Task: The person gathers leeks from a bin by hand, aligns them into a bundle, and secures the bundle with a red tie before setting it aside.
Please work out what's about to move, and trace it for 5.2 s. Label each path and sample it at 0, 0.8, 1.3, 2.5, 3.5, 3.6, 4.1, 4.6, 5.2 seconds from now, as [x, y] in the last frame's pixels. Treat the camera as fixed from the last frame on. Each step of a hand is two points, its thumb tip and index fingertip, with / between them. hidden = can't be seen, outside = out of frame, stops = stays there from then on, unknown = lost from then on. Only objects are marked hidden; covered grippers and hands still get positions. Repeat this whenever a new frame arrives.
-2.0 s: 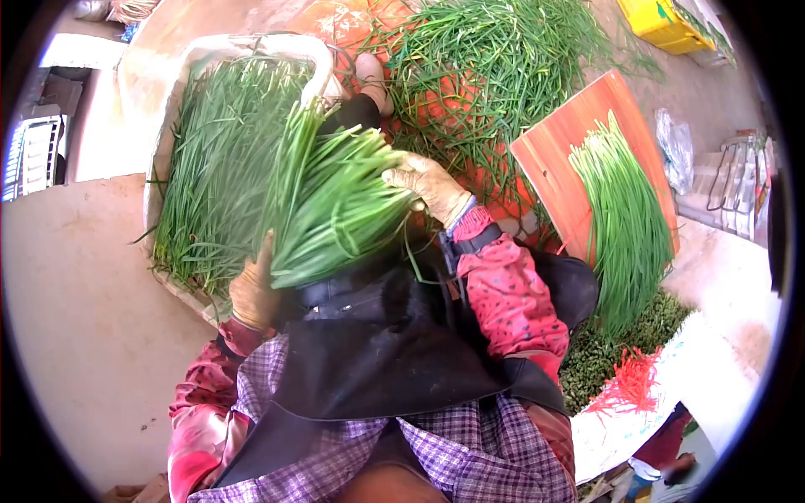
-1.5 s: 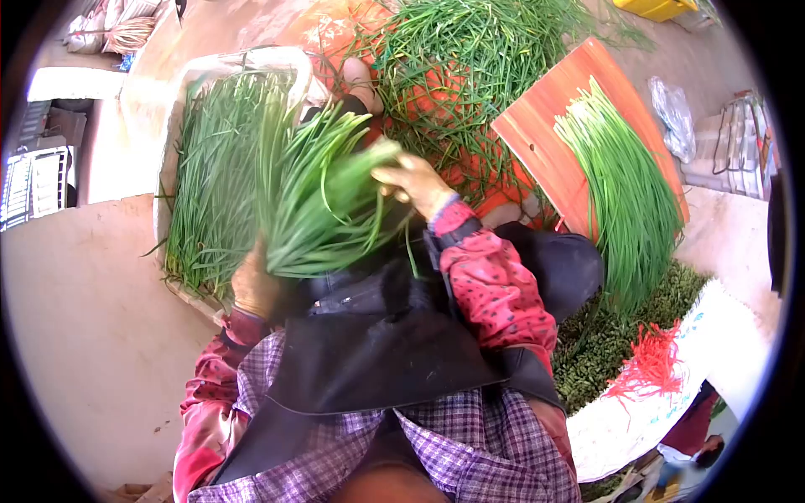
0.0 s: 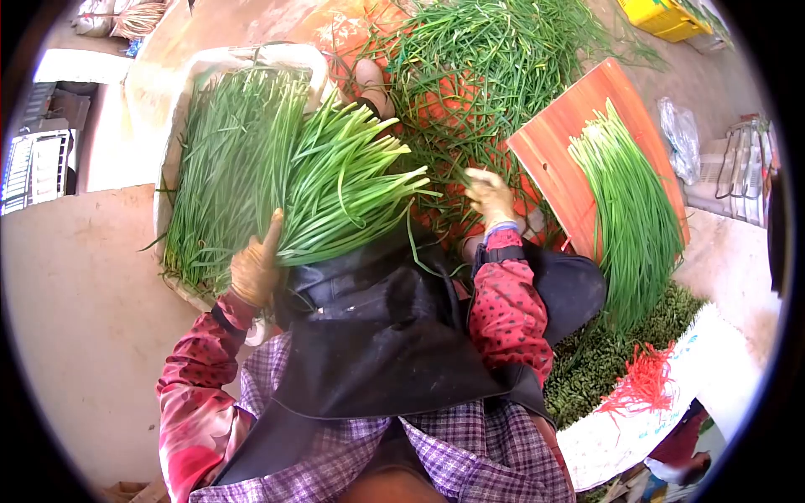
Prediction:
bunch of green leeks: [330, 199] [333, 200] [331, 197] [328, 197] [322, 199] [328, 205] [331, 221] [325, 217] [302, 199]
left hand: [273, 257]/[278, 212] [271, 259]/[276, 211] [269, 254]/[277, 211] [263, 252]/[279, 213] [258, 251]/[289, 217] [266, 255]/[304, 225] [277, 267]/[317, 243] [280, 269]/[314, 243] [347, 257]/[379, 231]
right hand: [470, 180]/[469, 173] [429, 162]/[403, 186] [432, 201]/[422, 227] [430, 165]/[429, 170] [469, 164]/[476, 167] [469, 150]/[478, 152] [370, 123]/[378, 110] [398, 99]/[403, 83] [411, 76]/[404, 48]

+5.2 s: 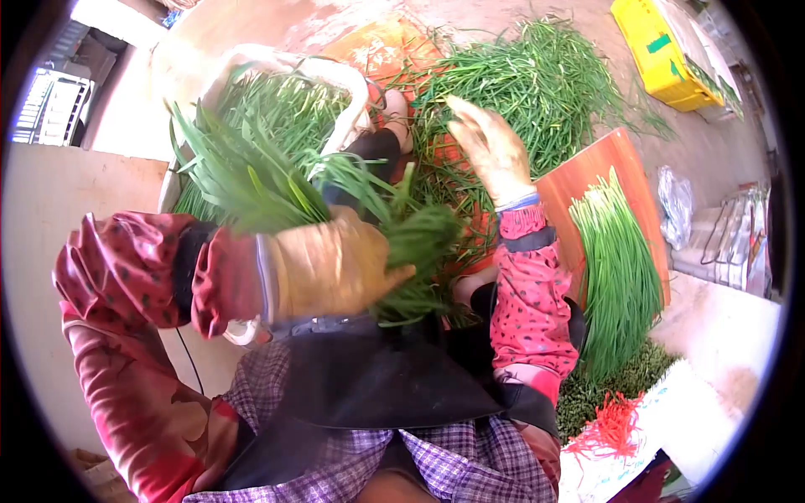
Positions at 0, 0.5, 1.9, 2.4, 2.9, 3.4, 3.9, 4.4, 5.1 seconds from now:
bunch of green leeks: [346, 220] [358, 251] [349, 247] [358, 236] [365, 263] [364, 259] [368, 265] [360, 258] [336, 275]
left hand: [380, 280]/[410, 261] [289, 235]/[327, 214] [287, 321]/[299, 273] [358, 201]/[353, 170] [364, 281]/[385, 245] [353, 270]/[379, 240] [356, 278]/[381, 245] [360, 275]/[376, 226] [365, 239]/[378, 212]
right hand: [457, 129]/[456, 101] [428, 222]/[405, 243] [407, 259]/[393, 238] [408, 207]/[394, 193] [403, 196]/[398, 193] [494, 223]/[512, 200] [522, 164]/[511, 167] [399, 215]/[405, 194] [391, 233]/[397, 225]

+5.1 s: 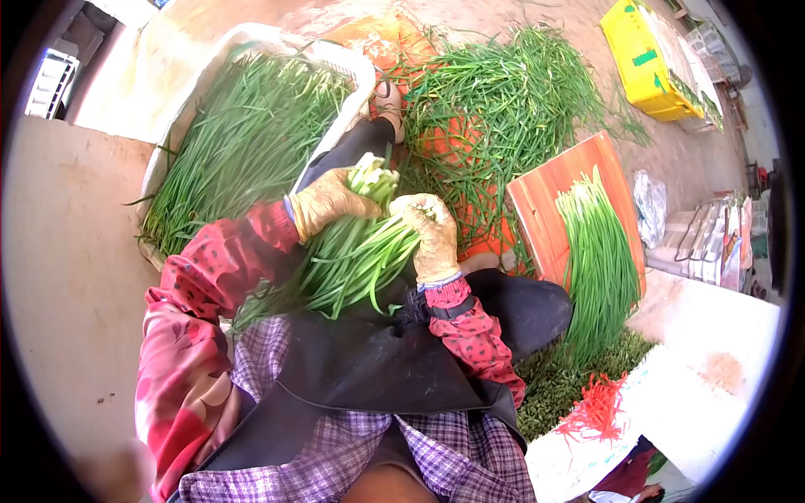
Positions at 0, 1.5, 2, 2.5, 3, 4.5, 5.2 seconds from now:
bunch of green leeks: [350, 249] [380, 256] [456, 187] [456, 220] [455, 201] [521, 322] [530, 308]
left hand: [384, 212]/[395, 188] [410, 262]/[406, 244] [351, 223]/[374, 208] [449, 177]/[491, 80] [472, 140]/[489, 111] [520, 240]/[528, 233] [541, 273]/[535, 268]
right hand: [405, 209]/[410, 202] [418, 204]/[434, 179] [593, 70]/[585, 83] [495, 98]/[508, 104] [420, 229]/[498, 157] [517, 358]/[494, 323] [503, 339]/[516, 314]

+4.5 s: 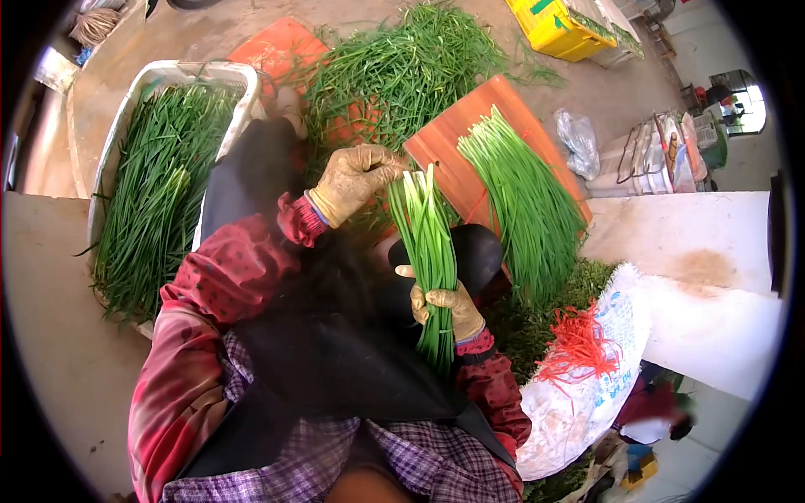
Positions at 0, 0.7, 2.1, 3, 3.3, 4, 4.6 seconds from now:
bunch of green leeks: [429, 258] [437, 243] [424, 255] [457, 282] [449, 283] [436, 264] [453, 263]
left hand: [395, 174]/[403, 165] [429, 200]/[427, 200] [395, 207]/[419, 193] [448, 235]/[466, 230] [463, 243]/[465, 201] [431, 234]/[428, 230] [361, 156]/[351, 129]
right hand: [432, 295]/[405, 269] [418, 282]/[430, 257] [430, 284]/[424, 266] [442, 310]/[448, 283] [436, 325]/[430, 303] [416, 304]/[417, 282] [441, 300]/[436, 284]

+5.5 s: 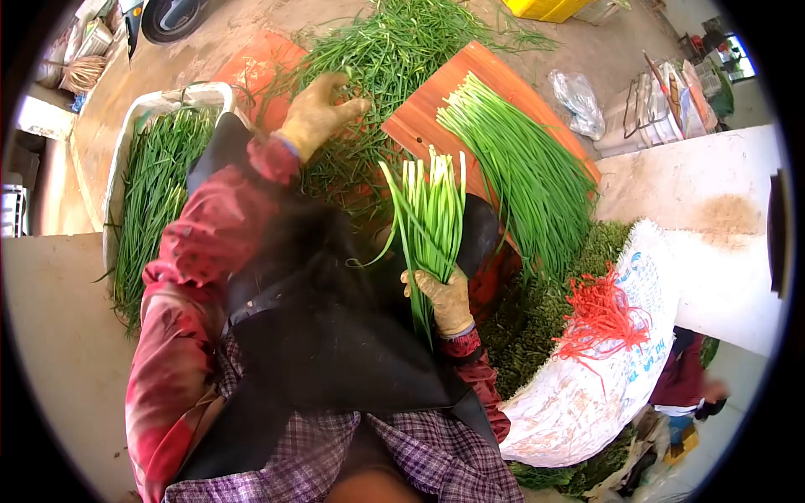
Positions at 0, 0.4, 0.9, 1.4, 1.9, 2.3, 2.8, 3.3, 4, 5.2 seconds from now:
bunch of green leeks: [430, 233] [424, 237] [421, 234] [432, 238] [421, 215] [412, 224] [405, 219] [404, 248] [441, 97] [523, 136]
left hand: [362, 101]/[355, 90] [391, 206]/[422, 191] [397, 223]/[407, 219] [337, 130]/[331, 112] [406, 199]/[415, 180] [366, 168]/[365, 182] [402, 175]/[434, 160] [397, 192]/[427, 184] outside [479, 144]/[526, 118]
right hand: [417, 271]/[416, 257] [429, 270]/[418, 248] [409, 278]/[400, 256] [421, 281]/[411, 261] [407, 254]/[402, 237] [400, 260]/[393, 243] [394, 256]/[384, 240] [360, 178]/[365, 151] [497, 217]/[620, 142] [526, 132]/[531, 118]

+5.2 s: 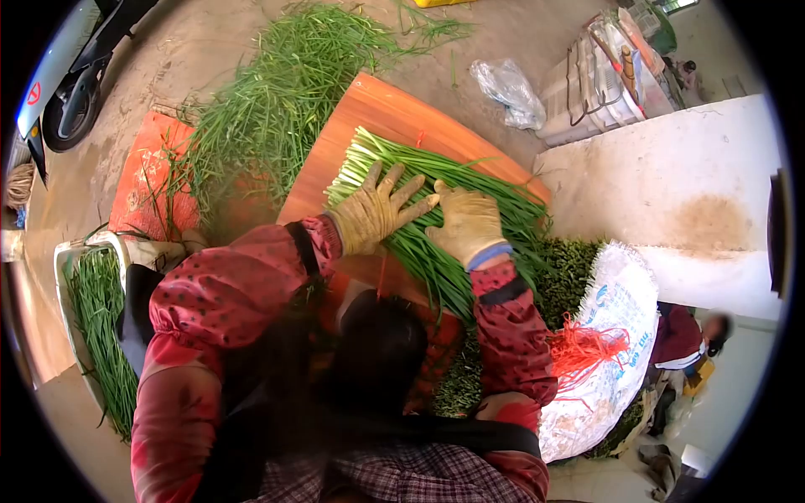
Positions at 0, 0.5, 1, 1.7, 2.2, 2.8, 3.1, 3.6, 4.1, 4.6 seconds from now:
bunch of green leeks: [434, 220] [437, 229] [439, 230] [456, 224] [461, 221] [460, 206] [466, 218] [458, 221] stops
red tie: [384, 267] [384, 267] [384, 265] [426, 209] [434, 198] [428, 200] [429, 205] [427, 202] [427, 205] [428, 213]
left hand: [379, 245]/[434, 196] [378, 212]/[413, 178] [384, 235]/[411, 172] [391, 227]/[411, 165] [397, 228]/[414, 166] [405, 143]/[408, 141] [442, 160]/[439, 160] [428, 173]/[429, 166] [428, 175]/[425, 168] [437, 180]/[432, 172]
right hand: [438, 213]/[443, 188] [413, 179]/[413, 175] [392, 285]/[379, 271] [423, 211]/[430, 212] [434, 194]/[439, 188] [430, 187]/[433, 184] [435, 192]/[436, 190] [430, 187]/[431, 188] [430, 187]/[432, 188] [434, 183]/[440, 180]

